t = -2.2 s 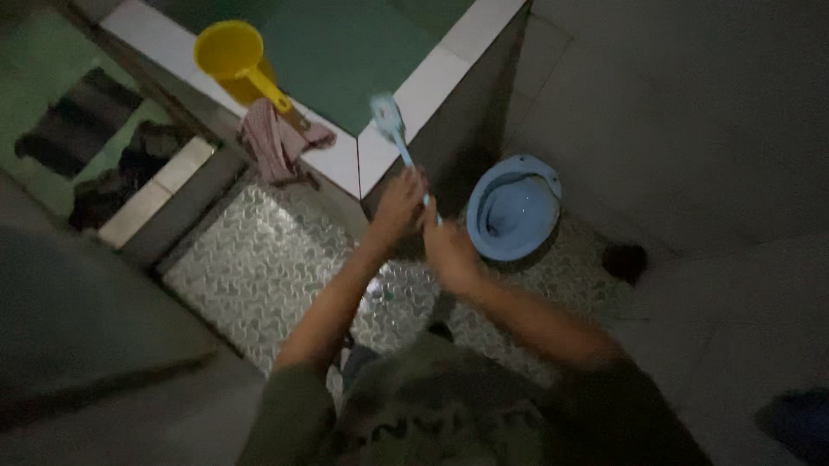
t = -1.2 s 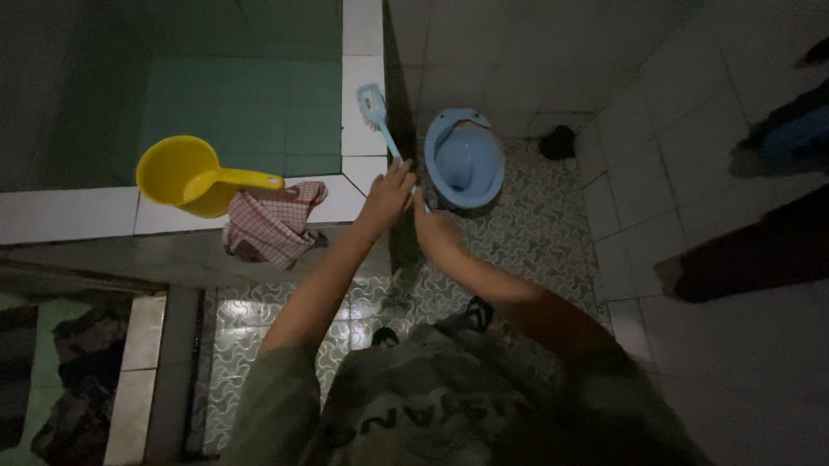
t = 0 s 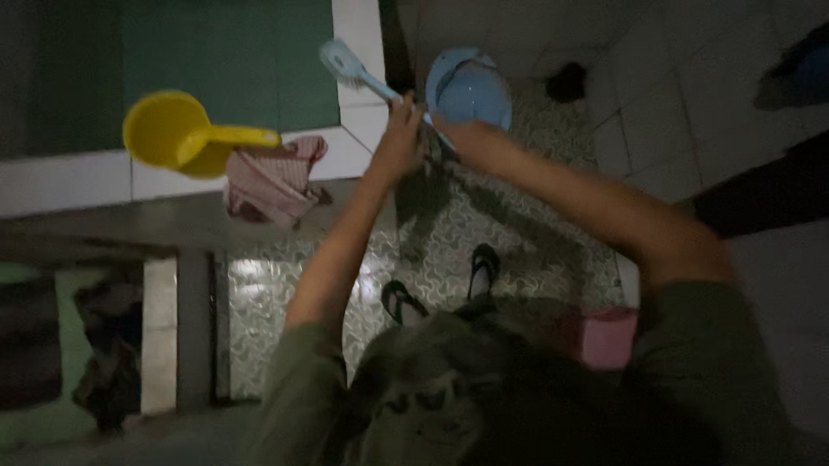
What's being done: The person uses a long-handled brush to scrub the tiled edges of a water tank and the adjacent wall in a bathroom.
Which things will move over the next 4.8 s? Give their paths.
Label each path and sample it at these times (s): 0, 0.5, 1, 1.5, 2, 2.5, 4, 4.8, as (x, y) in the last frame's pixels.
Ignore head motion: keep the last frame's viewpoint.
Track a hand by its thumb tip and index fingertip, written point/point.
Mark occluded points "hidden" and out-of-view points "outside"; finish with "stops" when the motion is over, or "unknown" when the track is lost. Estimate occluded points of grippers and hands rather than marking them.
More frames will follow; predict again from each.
light blue long-handled scrub brush: (387, 93) (400, 103) (410, 134) (400, 127) (405, 125) (405, 136) (404, 107) (404, 90)
left hand: (416, 146)/(423, 106) (427, 160)/(437, 119) (443, 188)/(454, 158) (435, 172)/(439, 149) (439, 176)/(437, 151) (446, 167)/(433, 148) (443, 112)/(434, 114) (443, 97)/(420, 84)
right hand: (447, 144)/(435, 114) (464, 157)/(444, 127) (487, 203)/(463, 166) (476, 196)/(452, 156) (448, 179)/(435, 155) (453, 185)/(437, 158) (513, 103)/(469, 91) (491, 93)/(448, 73)

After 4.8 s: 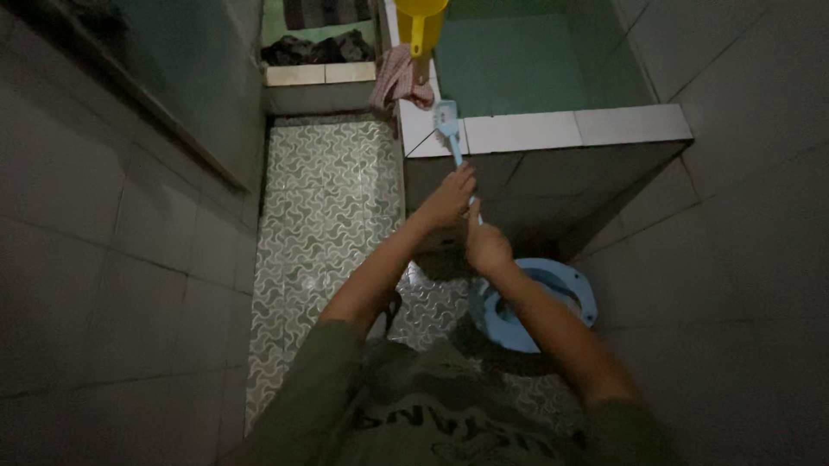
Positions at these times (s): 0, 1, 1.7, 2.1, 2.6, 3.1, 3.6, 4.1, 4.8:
light blue long-handled scrub brush: (460, 163) (456, 153) (502, 171) (483, 174) (519, 151) (529, 142) (504, 133) (476, 137) (540, 145)
left hand: (469, 207)/(472, 181) (454, 186)/(466, 178) (497, 191)/(512, 188) (479, 208)/(494, 201) (513, 182)/(524, 177) (523, 170)/(538, 161) (502, 164)/(516, 155) (476, 163)/(490, 154) (532, 174)/(546, 168)
right hand: (473, 243)/(481, 198) (471, 233)/(477, 193) (509, 246)/(517, 206) (502, 256)/(506, 214) (536, 213)/(540, 190) (562, 202)/(560, 184) (543, 190)/(535, 167) (503, 193)/(500, 172) (547, 214)/(551, 182)

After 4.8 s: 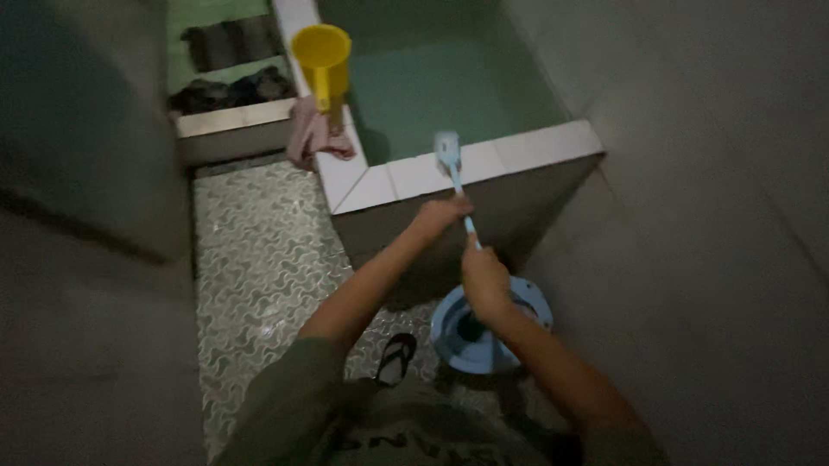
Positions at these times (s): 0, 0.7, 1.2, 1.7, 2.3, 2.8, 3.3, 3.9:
light blue long-handled scrub brush: (460, 192) (450, 195) (451, 182) (468, 194) (444, 230) (399, 239) (411, 223) (334, 224)
left hand: (459, 217)/(471, 209) (451, 221)/(463, 212) (453, 209)/(466, 198) (473, 221)/(481, 208) (447, 248)/(453, 234) (422, 258)/(414, 244) (432, 237)/(426, 231) (370, 231)/(363, 230)
right hand: (477, 262)/(474, 230) (496, 266)/(481, 230) (498, 255)/(485, 221) (527, 266)/(509, 228) (494, 309)/(476, 272) (476, 305)/(444, 268) (484, 296)/(452, 252) (417, 289)/(385, 249)

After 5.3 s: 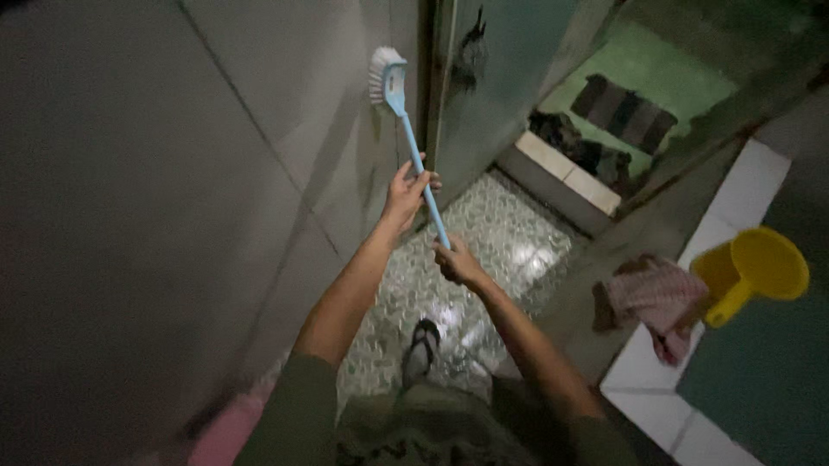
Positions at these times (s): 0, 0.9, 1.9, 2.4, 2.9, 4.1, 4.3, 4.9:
light blue long-handled scrub brush: (414, 151) (424, 140) (401, 138) (393, 147) (406, 263) (629, 425) (598, 413) (613, 406)
left hand: (426, 176)/(422, 158) (438, 161)/(437, 164) (385, 151)/(394, 166) (393, 155)/(402, 166) (416, 250)/(427, 260) (586, 433)/(605, 440) (554, 420)/(569, 427) (549, 409)/(573, 418)
right hand: (435, 250)/(438, 249) (448, 218)/(455, 228) (391, 242)/(394, 259) (371, 250)/(380, 245) (379, 341)/(398, 326) (548, 449)/(582, 454) (498, 434)/(547, 438) (508, 410)/(552, 424)

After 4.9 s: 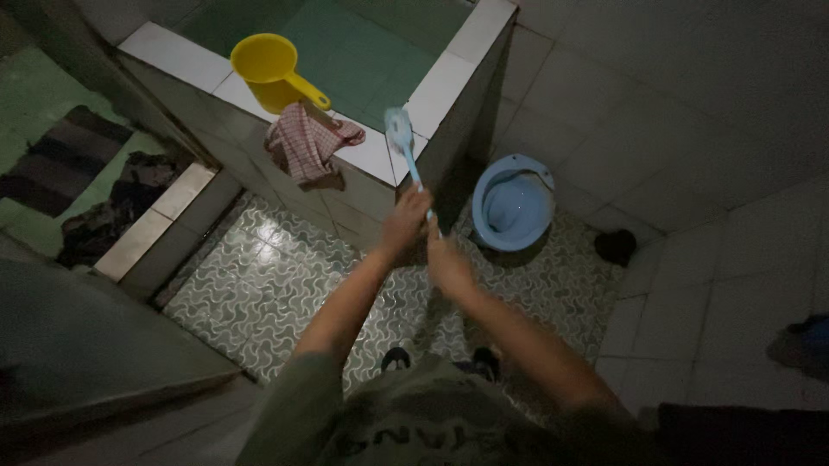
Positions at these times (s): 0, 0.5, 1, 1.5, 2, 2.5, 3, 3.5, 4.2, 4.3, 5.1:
light blue long-handled scrub brush: (414, 173) (413, 191) (417, 202) (431, 210) (429, 197) (425, 211) (411, 197) (414, 203) (404, 180) (410, 197) (439, 209)
left hand: (428, 220)/(430, 201) (426, 238)/(426, 220) (424, 255)/(430, 228) (440, 250)/(442, 231) (437, 241)/(443, 228) (431, 243)/(440, 233) (424, 239)/(424, 227) (422, 227)/(422, 223) (422, 215)/(423, 206) (417, 222)/(427, 212) (441, 242)/(449, 238)
right hand: (438, 252)/(439, 217) (428, 269)/(430, 232) (436, 287)/(439, 247) (443, 296)/(450, 249) (449, 296)/(453, 242) (447, 302)/(444, 246) (432, 284)/(433, 238) (448, 273)/(441, 237) (431, 257)/(431, 220) (438, 273)/(434, 236) (454, 299)/(460, 253)

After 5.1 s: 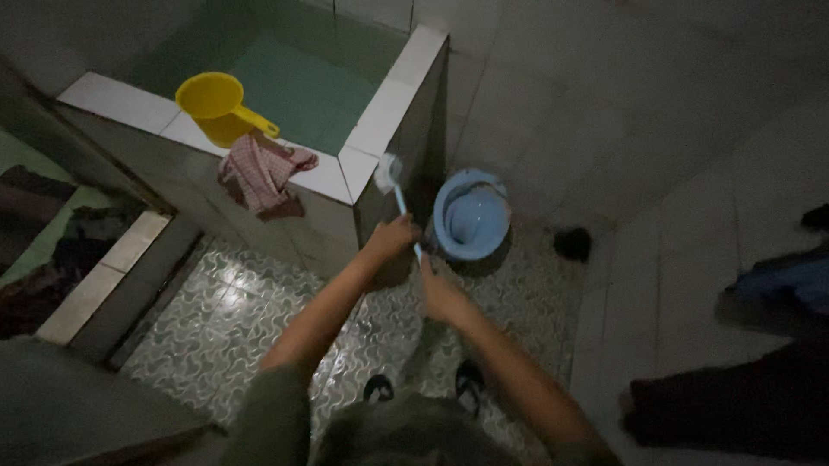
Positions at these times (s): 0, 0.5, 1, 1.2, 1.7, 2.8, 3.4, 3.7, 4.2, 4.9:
light blue long-handled scrub brush: (404, 212) (397, 203) (382, 208) (387, 227) (377, 235) (377, 226) (369, 213) (370, 218) (374, 209) (386, 225)
left hand: (410, 244)/(417, 240) (404, 233)/(415, 227) (395, 242)/(403, 226) (396, 261)/(405, 244) (391, 265)/(401, 250) (395, 261)/(395, 250) (383, 247)/(387, 234) (383, 255)/(387, 239) (381, 247)/(391, 230) (395, 256)/(402, 244)
right hand: (427, 296)/(429, 251) (431, 280)/(424, 240) (406, 261)/(403, 233) (417, 310)/(409, 269) (419, 321)/(404, 272) (414, 315)/(403, 268) (405, 292)/(393, 252) (401, 296)/(393, 257) (406, 289)/(396, 247) (419, 313)/(411, 266)

